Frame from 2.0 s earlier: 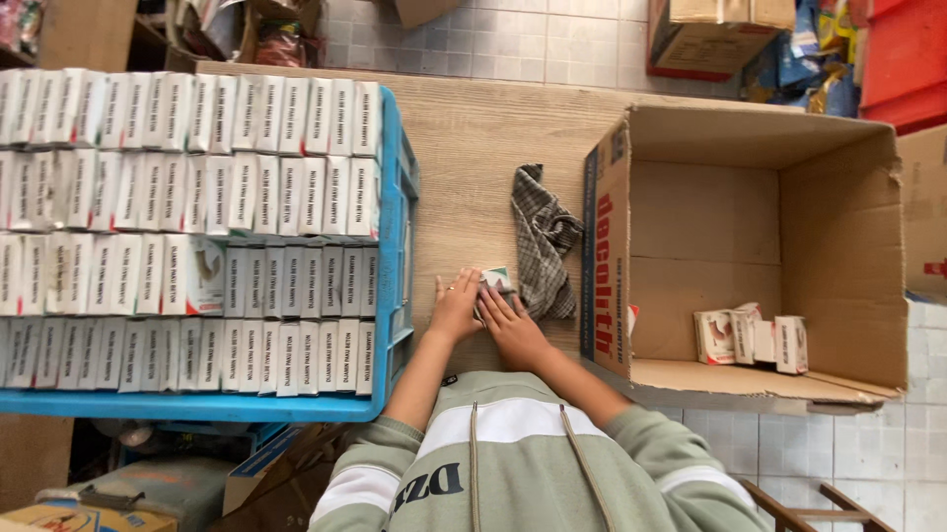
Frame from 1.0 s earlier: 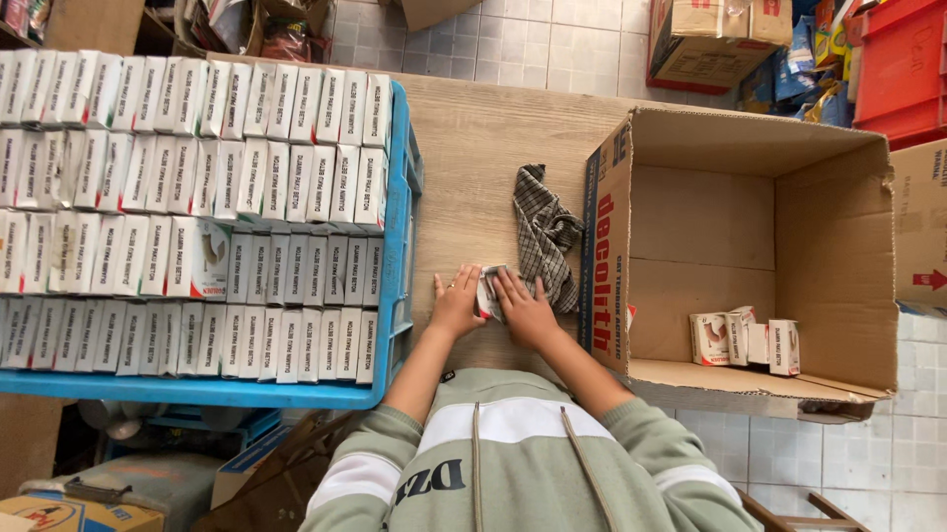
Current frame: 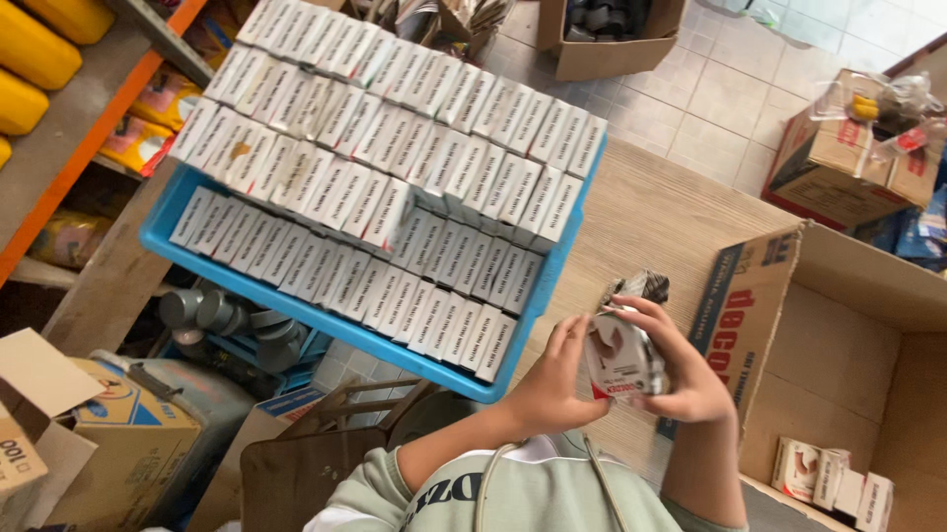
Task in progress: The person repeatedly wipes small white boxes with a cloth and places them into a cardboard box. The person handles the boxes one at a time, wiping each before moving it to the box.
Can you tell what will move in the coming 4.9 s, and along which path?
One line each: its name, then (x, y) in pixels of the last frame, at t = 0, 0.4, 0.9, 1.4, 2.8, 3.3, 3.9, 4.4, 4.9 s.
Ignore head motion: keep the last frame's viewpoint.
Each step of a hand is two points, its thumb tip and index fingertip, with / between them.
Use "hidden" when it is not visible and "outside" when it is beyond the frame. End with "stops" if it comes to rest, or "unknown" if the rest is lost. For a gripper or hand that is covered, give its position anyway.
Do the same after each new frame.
checkered cloth: (636, 293) (636, 293) (636, 293) (636, 293) (640, 307) (641, 320) (641, 320) (641, 320) (639, 329)
small white box: (617, 355) (590, 334) (423, 223) (425, 225) (401, 234) stops
small white box: (724, 421) (724, 421) (724, 421) (724, 421) (724, 421) (724, 421) (730, 436) (882, 411) (589, 361)
left hand: (602, 406)/(590, 319) (558, 372)/(567, 287) (404, 268)/(408, 240) (403, 267)/(413, 244) (704, 408)/(743, 380) (759, 452)/(796, 414) (701, 408)/(707, 393) (841, 432)/(906, 369) (589, 396)/(573, 335)
right hand: (624, 415)/(614, 314) (588, 388)/(616, 290) (406, 267)/(414, 211) (414, 272)/(412, 223) (607, 416)/(605, 383) (826, 486)/(829, 454) (745, 453)/(756, 403) (849, 442)/(903, 374) (646, 391)/(654, 372)

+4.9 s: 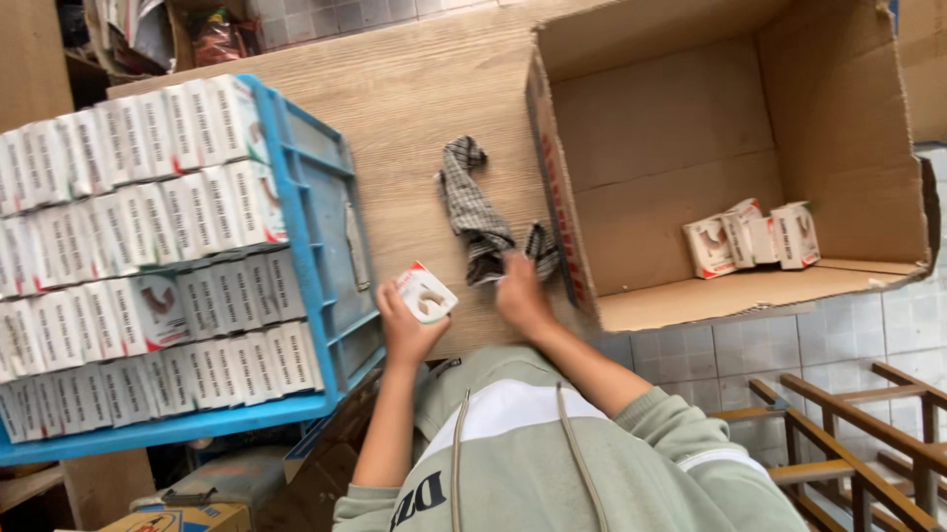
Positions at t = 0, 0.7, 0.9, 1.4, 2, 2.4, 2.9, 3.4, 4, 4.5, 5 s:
checkered cloth: (479, 219) (477, 163) (459, 178) (478, 192) (483, 184) (484, 185) (482, 192) (482, 183) (485, 181) (484, 177) (481, 184)
small white box: (425, 293) (432, 275) (456, 276) (448, 282) stops
left hand: (446, 321)/(396, 279) (441, 308)/(396, 258) (460, 304)/(427, 254) (452, 309)/(423, 253) (452, 310)/(426, 255) (453, 314)/(425, 257) stops
right hand: (504, 277)/(504, 255) (513, 188)/(506, 169) (433, 263)/(420, 259) (447, 309)/(429, 278) (453, 326)/(437, 281) (459, 322)/(445, 280) (459, 337)/(441, 299) (453, 322)/(433, 288) (448, 305)/(434, 265) (454, 307)/(441, 268) (466, 301)/(447, 287)

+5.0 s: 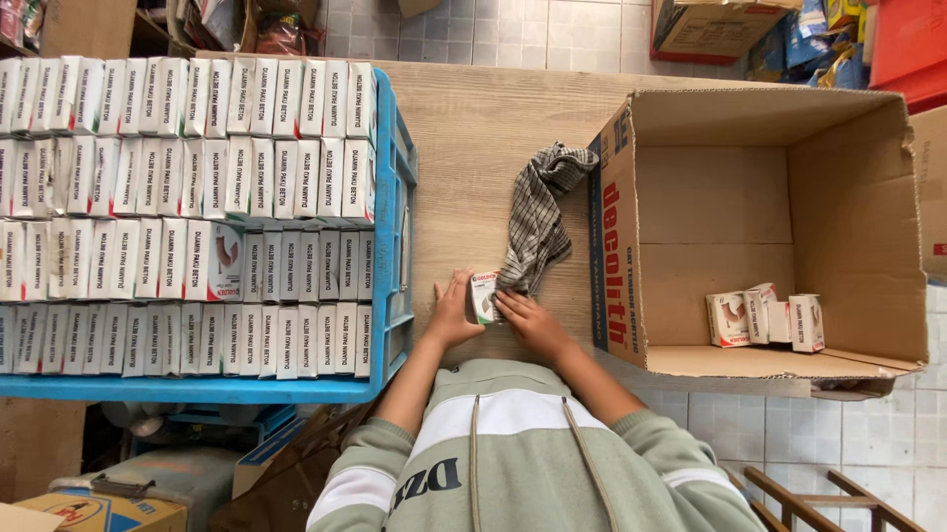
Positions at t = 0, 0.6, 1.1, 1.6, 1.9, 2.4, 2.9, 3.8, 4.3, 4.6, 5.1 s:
right hand: (507, 320)/(493, 303) (484, 313)/(484, 275) (487, 303)/(481, 270) (486, 299)/(480, 267) (520, 316)/(509, 306) (488, 334)/(475, 302) (483, 321)/(469, 289) (495, 313)/(488, 276) (497, 334)/(489, 304) (502, 312)/(491, 279) (503, 331)/(491, 293)

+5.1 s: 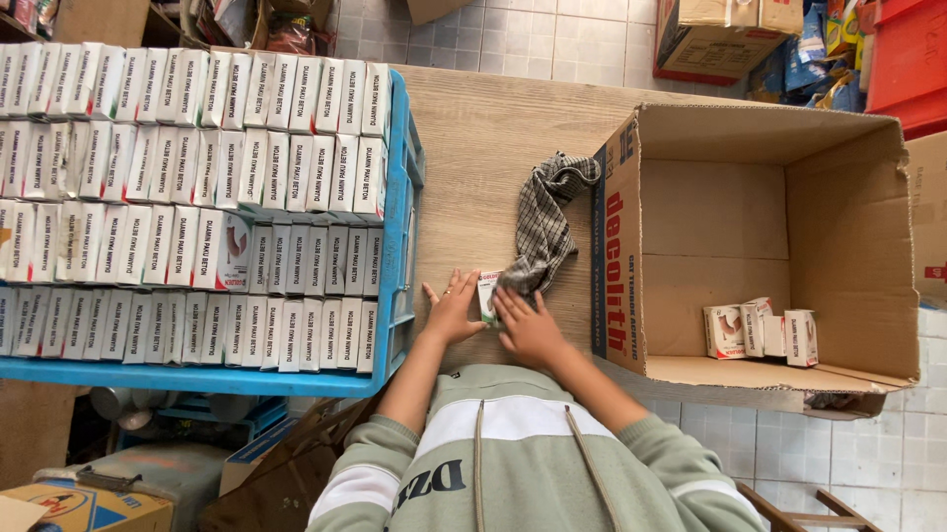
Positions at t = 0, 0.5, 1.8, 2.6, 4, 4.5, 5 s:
left hand: (485, 329)/(479, 271) (485, 328)/(478, 271) (500, 322)/(494, 257) (480, 326)/(481, 268) (487, 328)/(480, 265) (486, 329)/(478, 265) (478, 332)/(464, 269)
right hand: (501, 336)/(491, 298) (520, 336)/(500, 322) (518, 326)/(493, 288) (510, 344)/(483, 302) (509, 326)/(495, 295) (500, 328)/(488, 306) (524, 337)/(526, 289)

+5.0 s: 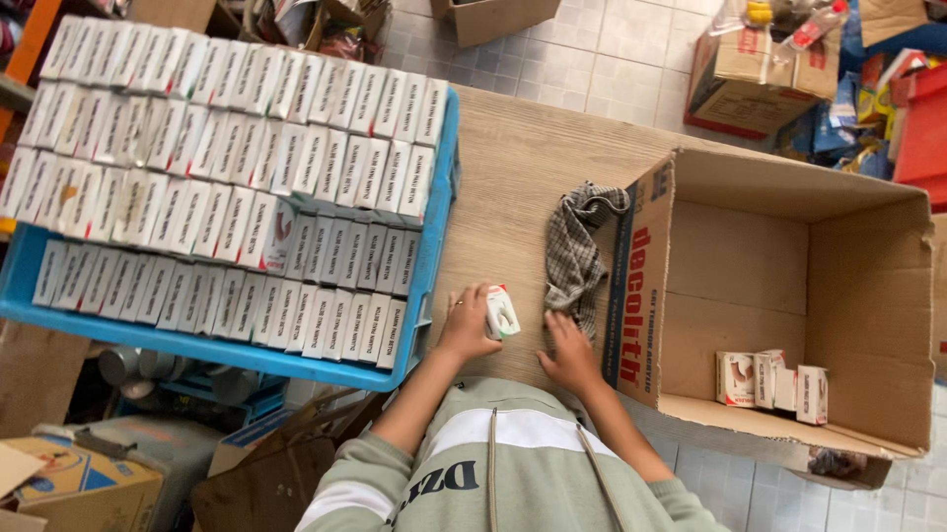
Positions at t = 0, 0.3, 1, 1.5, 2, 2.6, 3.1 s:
small white box: (502, 312) (480, 340) (257, 220) (249, 219) (299, 233) hidden hidden
bunch of small white boxes: (771, 384) (771, 384) (771, 384) (771, 384) (771, 384) (765, 387) (723, 360)
left hand: (497, 345)/(491, 282) (472, 377)/(489, 295) (270, 266)/(276, 243) (274, 279)/(265, 237) (458, 312)/(462, 263) (745, 394)/(776, 345) (783, 389)/(797, 316)
right hand: (540, 356)/(547, 309) (485, 371)/(485, 283) (287, 271)/(282, 206) (287, 276)/(264, 210) (454, 306)/(448, 250) (839, 430)/(815, 353) (780, 400)/(774, 337)

